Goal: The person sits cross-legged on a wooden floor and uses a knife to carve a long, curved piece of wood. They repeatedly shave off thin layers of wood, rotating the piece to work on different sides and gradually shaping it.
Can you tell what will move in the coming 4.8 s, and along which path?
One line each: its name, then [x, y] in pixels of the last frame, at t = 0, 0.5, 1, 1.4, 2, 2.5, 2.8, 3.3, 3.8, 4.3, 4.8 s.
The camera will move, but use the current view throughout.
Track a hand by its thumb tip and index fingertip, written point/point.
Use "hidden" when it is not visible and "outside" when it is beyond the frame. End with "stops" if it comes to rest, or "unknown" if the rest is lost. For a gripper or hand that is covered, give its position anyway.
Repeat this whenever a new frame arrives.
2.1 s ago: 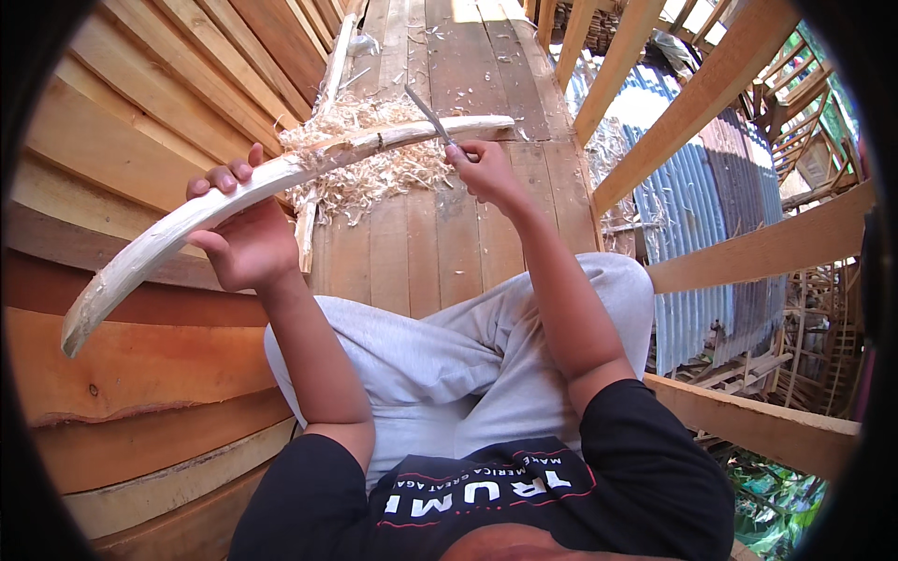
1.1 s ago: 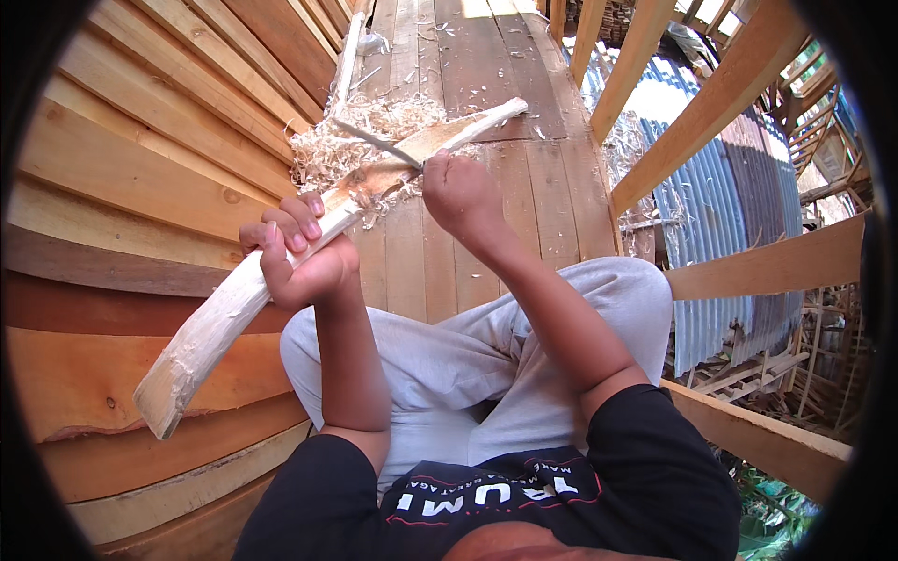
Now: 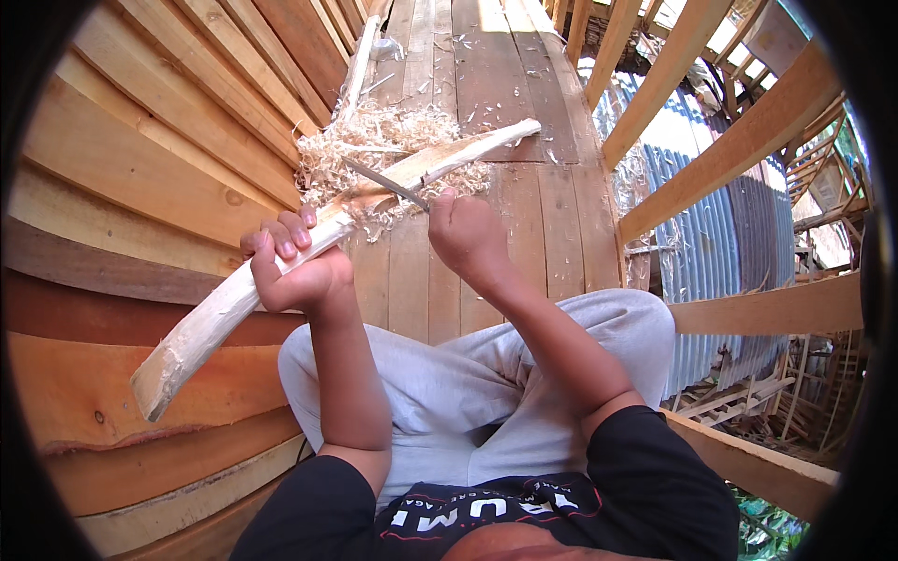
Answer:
long curved pale piece of wood: [331, 223] [345, 218] [353, 221] [332, 227] [336, 227] [325, 234] [338, 230] [331, 226] [334, 226] [342, 231] [343, 227]
carving knife: [407, 194] [415, 176] [440, 156] [414, 180] [439, 165] [406, 193] [410, 181] [429, 167] [470, 146] [415, 173] [420, 175]
left hand: [264, 239]/[272, 258] [277, 238]/[278, 252] [280, 239]/[283, 253] [257, 246]/[260, 262] [266, 239]/[272, 264] [263, 250]/[267, 270] [266, 254]/[266, 272] [257, 242]/[258, 261] [263, 245]/[265, 262] [283, 268]/[274, 277] [286, 270]/[277, 276]
right hand: [444, 194]/[447, 226] [451, 182]/[453, 220] [470, 169]/[464, 202] [454, 181]/[456, 214] [465, 172]/[464, 203] [462, 176]/[463, 208] [462, 175]/[461, 206] [456, 180]/[457, 211] [487, 162]/[479, 194] [470, 172]/[471, 199] [464, 179]/[463, 206]

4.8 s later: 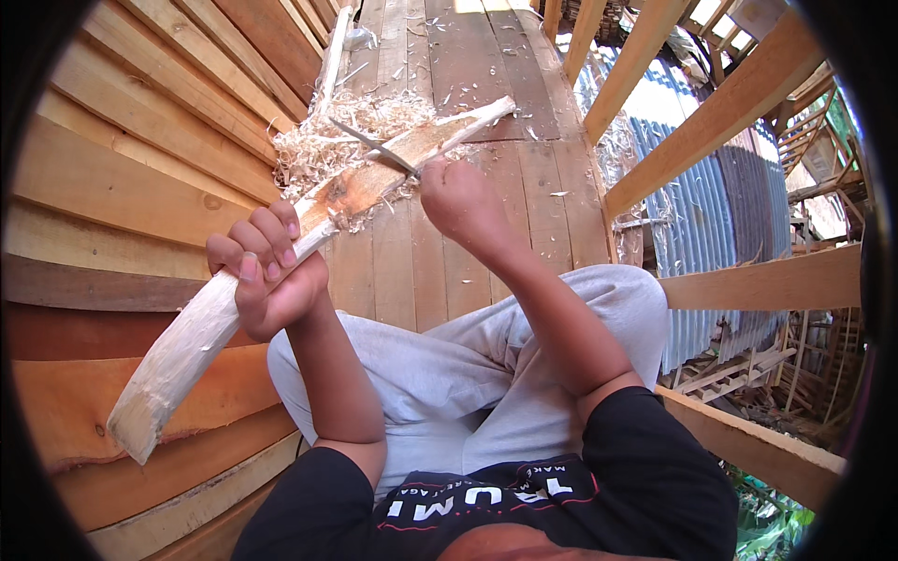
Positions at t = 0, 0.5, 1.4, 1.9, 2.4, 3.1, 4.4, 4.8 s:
long curved pale piece of wood: [312, 219] [305, 213] [297, 221] [290, 224] [285, 225] [278, 234] [270, 220] [271, 200]
carving knife: [397, 160] [398, 158] [381, 167] [403, 157] [411, 150] [401, 161] [437, 134] [438, 128]
left hand: [257, 266]/[250, 273] [249, 248]/[245, 262] [234, 254]/[236, 267] [229, 259]/[229, 272] [226, 258]/[226, 272] [221, 271]/[221, 284] [196, 263]/[198, 265] [235, 199]/[218, 155]
right hand: [441, 160]/[444, 189] [435, 164]/[438, 194] [442, 154]/[447, 182] [449, 151]/[452, 178] [447, 156]/[453, 180] [444, 155]/[447, 184] [465, 141]/[468, 173] [463, 139]/[461, 177]

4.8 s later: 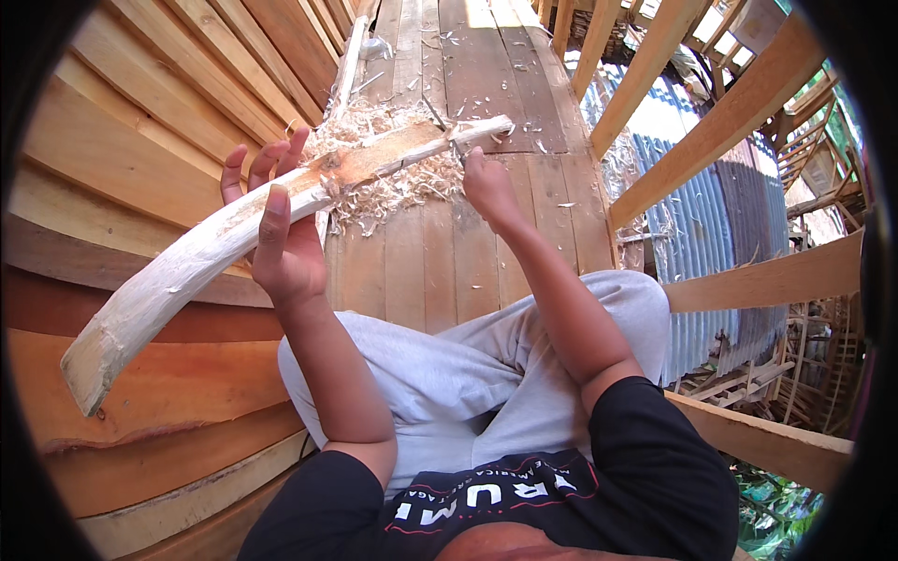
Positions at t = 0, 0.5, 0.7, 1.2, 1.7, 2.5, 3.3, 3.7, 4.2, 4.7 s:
long curved pale piece of wood: [303, 191] [325, 217] [314, 222] [311, 212] [313, 209] [309, 217] [315, 219] [318, 217] [316, 216] [307, 218]
carving knife: [450, 137] [448, 135] [441, 151] [426, 160] [438, 161] [438, 153] [443, 149] [455, 153] [462, 147] [512, 149]
left hand: [271, 185]/[250, 145] [322, 213]/[308, 203] [284, 226]/[286, 230] [293, 208]/[288, 211] [292, 203]/[286, 207] [287, 210]/[282, 217] [301, 213]/[294, 217] [303, 213]/[296, 217] [300, 213]/[294, 218] [282, 217]/[279, 217]
right hand: [474, 148]/[471, 185] [467, 150]/[462, 191] [456, 160]/[455, 194] [437, 185]/[451, 213] [441, 180]/[456, 198] [447, 170]/[456, 200] [461, 165]/[467, 192] [463, 164]/[475, 190] [482, 159]/[488, 181] [513, 166]/[501, 176]

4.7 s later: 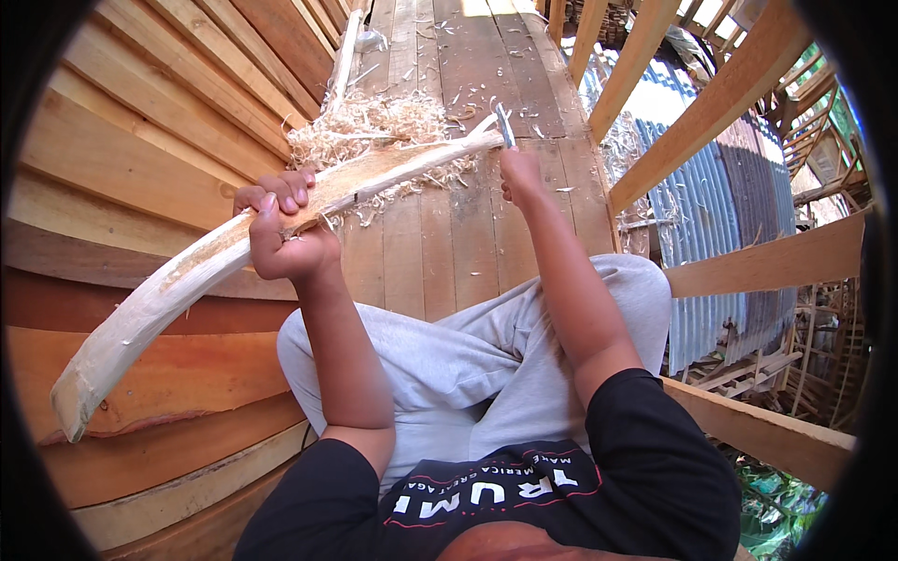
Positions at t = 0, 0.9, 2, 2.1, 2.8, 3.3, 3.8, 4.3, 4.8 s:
long curved pale piece of wood: [293, 209] [293, 210] [283, 219] [279, 223] [271, 226] [275, 227] [299, 215] [289, 219] [294, 221]
carving knife: [507, 135] [455, 131] [500, 103] [515, 99] [485, 105] [451, 141] [420, 156] stops
left hand: [269, 208]/[267, 209] [265, 209]/[264, 209] [244, 218]/[251, 225] [241, 222]/[248, 228] [234, 228]/[241, 230] [237, 230]/[247, 236] [272, 225]/[272, 222] [264, 229]/[261, 223] [274, 231]/[267, 224]
right hand: [507, 152]/[497, 163] [459, 142]/[469, 173] [516, 109]/[504, 119] [527, 112]/[510, 119] [487, 123]/[488, 123] [464, 160]/[469, 160] [459, 153]/[460, 184] [456, 160]/[457, 184] [449, 162]/[454, 186]

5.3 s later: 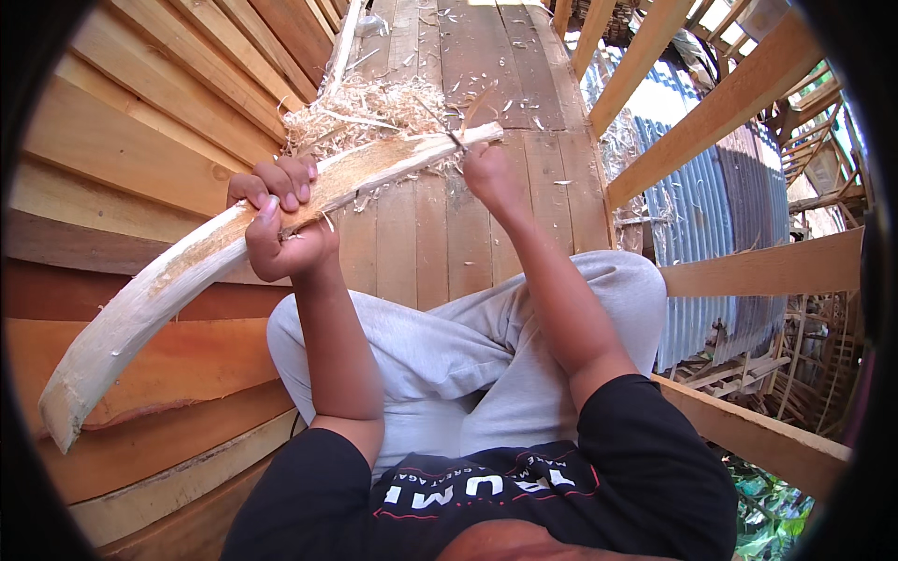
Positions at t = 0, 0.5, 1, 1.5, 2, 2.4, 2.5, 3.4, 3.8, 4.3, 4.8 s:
carving knife: [450, 135] [501, 138] [411, 153] [442, 141] [433, 146] [426, 146] [393, 164] [435, 140] [435, 144] [433, 144] [405, 158]
left hand: [272, 214]/[265, 207] [276, 209]/[269, 199] [248, 205]/[250, 213] [251, 203]/[254, 210] [246, 205]/[247, 209] stops
right hand: [470, 149]/[472, 173] [508, 149]/[505, 173] [458, 149]/[460, 176] [460, 144]/[462, 172] [457, 149]/[459, 174] [454, 153]/[455, 182] [445, 155]/[448, 183] [462, 144]/[462, 169] [453, 147]/[454, 175] [458, 143]/[458, 170] [441, 155]/[445, 185]

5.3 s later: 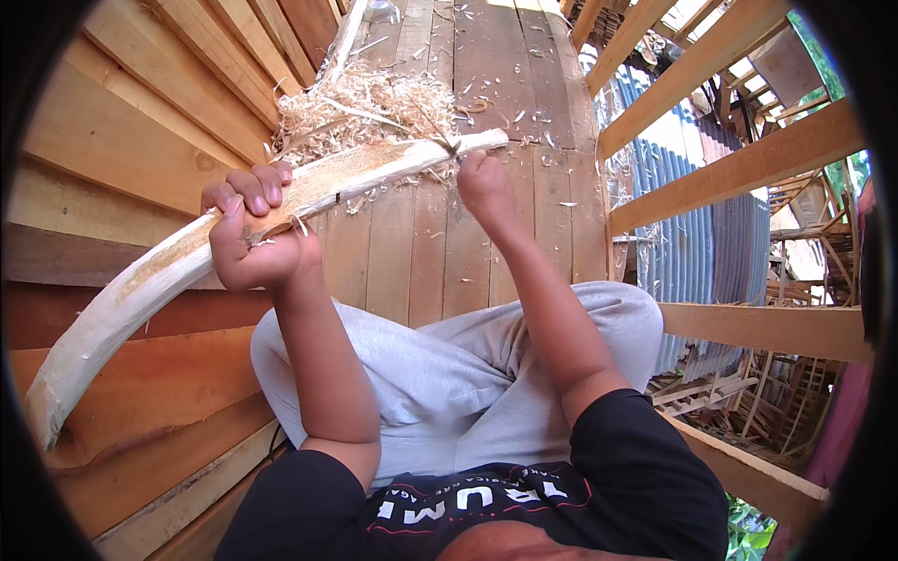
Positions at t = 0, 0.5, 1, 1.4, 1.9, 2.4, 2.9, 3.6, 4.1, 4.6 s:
carving knife: [446, 143] [443, 144] [411, 161] [417, 160] [387, 173] [489, 144] [509, 149] [440, 150] [439, 143] [377, 167]
right hand: [457, 155]/[457, 185] [469, 152]/[468, 181] [447, 165]/[447, 199] [451, 163]/[450, 196] [440, 164]/[439, 198] [505, 154]/[495, 177] [517, 163]/[506, 189] [467, 150]/[461, 179] [462, 154]/[457, 180] [441, 155]/[442, 188]

